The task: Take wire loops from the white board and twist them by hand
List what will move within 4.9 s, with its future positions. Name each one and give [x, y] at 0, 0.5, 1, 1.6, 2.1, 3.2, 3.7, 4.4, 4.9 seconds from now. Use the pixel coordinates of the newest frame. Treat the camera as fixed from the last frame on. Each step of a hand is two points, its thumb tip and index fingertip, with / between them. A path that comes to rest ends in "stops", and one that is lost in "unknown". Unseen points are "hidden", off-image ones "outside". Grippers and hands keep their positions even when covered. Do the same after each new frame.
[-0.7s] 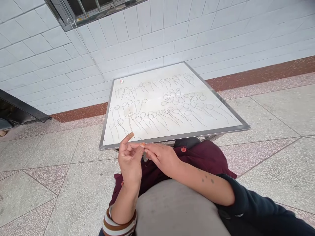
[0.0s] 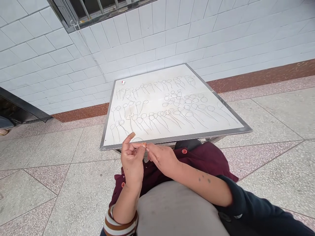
thin wire loop: [143, 144] [145, 145] [142, 147] [137, 148] [129, 149] [144, 158] [144, 156] stops
left hand: [145, 144]/[135, 134] [147, 148]/[138, 135] [143, 147]/[134, 136] [137, 147]/[126, 138] [129, 146]/[117, 137] [144, 156]/[133, 141] [142, 154]/[132, 140] [142, 150]/[136, 139] [142, 152]/[135, 139]
right hand: [148, 150]/[145, 153] [149, 150]/[149, 157] [147, 151]/[145, 156] [146, 155]/[144, 160] [148, 160]/[145, 160] [146, 160]/[147, 169] [147, 162]/[146, 163] [146, 156]/[146, 162] [147, 157]/[147, 164]

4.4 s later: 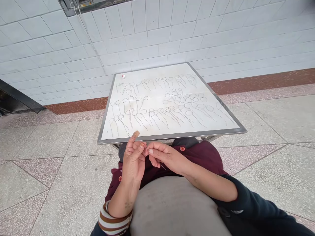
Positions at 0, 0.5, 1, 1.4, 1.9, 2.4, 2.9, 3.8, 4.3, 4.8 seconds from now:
thin wire loop: [145, 147] [146, 148] [145, 151] [145, 150] [144, 149] [146, 149] [143, 149] [137, 149] [131, 146] [126, 147]
left hand: [144, 144]/[138, 133] [144, 146]/[136, 133] [144, 148]/[135, 134] [144, 149]/[136, 135] [142, 146]/[134, 134] [145, 146]/[137, 134] [142, 146]/[132, 134] [138, 147]/[127, 133] [134, 146]/[123, 134] [125, 147]/[113, 137]
right hand: [149, 149]/[148, 156] [149, 151]/[148, 158] [149, 155]/[149, 162] [148, 155]/[148, 163] [148, 152]/[146, 159] [148, 153]/[150, 158] [146, 153]/[147, 160] [148, 156]/[144, 157] [146, 160]/[145, 164] [149, 164]/[151, 169]

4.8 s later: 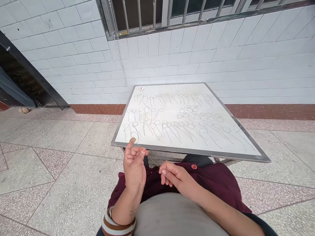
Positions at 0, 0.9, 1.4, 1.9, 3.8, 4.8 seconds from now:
thin wire loop: [142, 149] [153, 155] [156, 163] [161, 161] [166, 113] [165, 111]
left hand: [143, 148]/[132, 138] [152, 151]/[144, 139] [153, 152]/[144, 140] [163, 157]/[155, 143] [159, 153]/[159, 154] [160, 152]/[159, 154]
right hand: [162, 170]/[162, 176] [159, 166]/[160, 169] [160, 162]/[159, 161] [160, 151]/[159, 151] [168, 107]/[168, 108] [162, 134]/[159, 134]

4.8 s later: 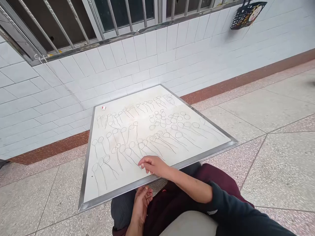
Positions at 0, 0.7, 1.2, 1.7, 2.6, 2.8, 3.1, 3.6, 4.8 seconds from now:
thin wire loop: [153, 127] [152, 127] [151, 123] [148, 164] [147, 206] [147, 207] [149, 208] [150, 215] [148, 224]
left hand: [148, 186]/[148, 187] [149, 185]/[148, 187] [150, 187]/[150, 184] [144, 200]/[132, 178] [150, 224]/[137, 202] [149, 226]/[135, 201] [151, 235]/[134, 198] [147, 231]/[134, 205] [143, 226]/[128, 202]
right hand: [142, 164]/[138, 166] [157, 130]/[154, 130] [155, 125]/[152, 126] [152, 170]/[152, 167] [151, 214]/[153, 209] [151, 217]/[151, 209] [154, 221]/[140, 195] [149, 220]/[143, 202] [146, 224]/[142, 210]

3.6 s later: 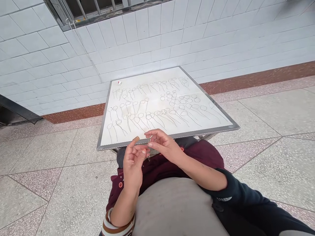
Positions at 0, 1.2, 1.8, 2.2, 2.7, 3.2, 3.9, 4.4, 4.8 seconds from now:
thin wire loop: [148, 147] [144, 152] [142, 151] [142, 151] [137, 150] [128, 149] [125, 148] [128, 146] [133, 147]
left hand: [145, 150]/[139, 139] [143, 149]/[134, 138] [142, 149]/[133, 138] [143, 150]/[134, 138] [136, 148]/[126, 139] [128, 145]/[116, 137] [125, 144]/[115, 138] [128, 145]/[117, 138] [135, 146]/[125, 137]
right hand: [148, 144]/[145, 136] [145, 149]/[143, 144] [144, 151]/[142, 148] [144, 151]/[142, 149] [146, 149]/[144, 144] [143, 155]/[144, 153] [144, 158]/[139, 159] [146, 153]/[144, 147] [144, 151]/[139, 148]

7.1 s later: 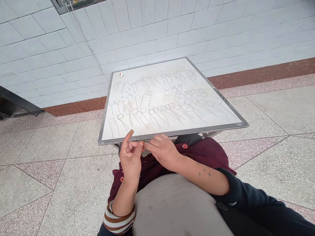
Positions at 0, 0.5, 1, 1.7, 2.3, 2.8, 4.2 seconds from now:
thin wire loop: [142, 143] [141, 143] [140, 142] [142, 141] [141, 141] [142, 143] [132, 142]
left hand: [142, 142]/[132, 131] [141, 141]/[133, 131] [141, 141]/[131, 131] [147, 143]/[129, 128] [143, 141]/[131, 130] [143, 141]/[130, 131] [132, 140]/[115, 130]
right hand: [148, 146]/[147, 150] [148, 146]/[144, 149] [151, 149]/[143, 148] [150, 148]/[146, 150] [150, 149]/[145, 151] [149, 149]/[145, 151] [147, 156]/[147, 161]

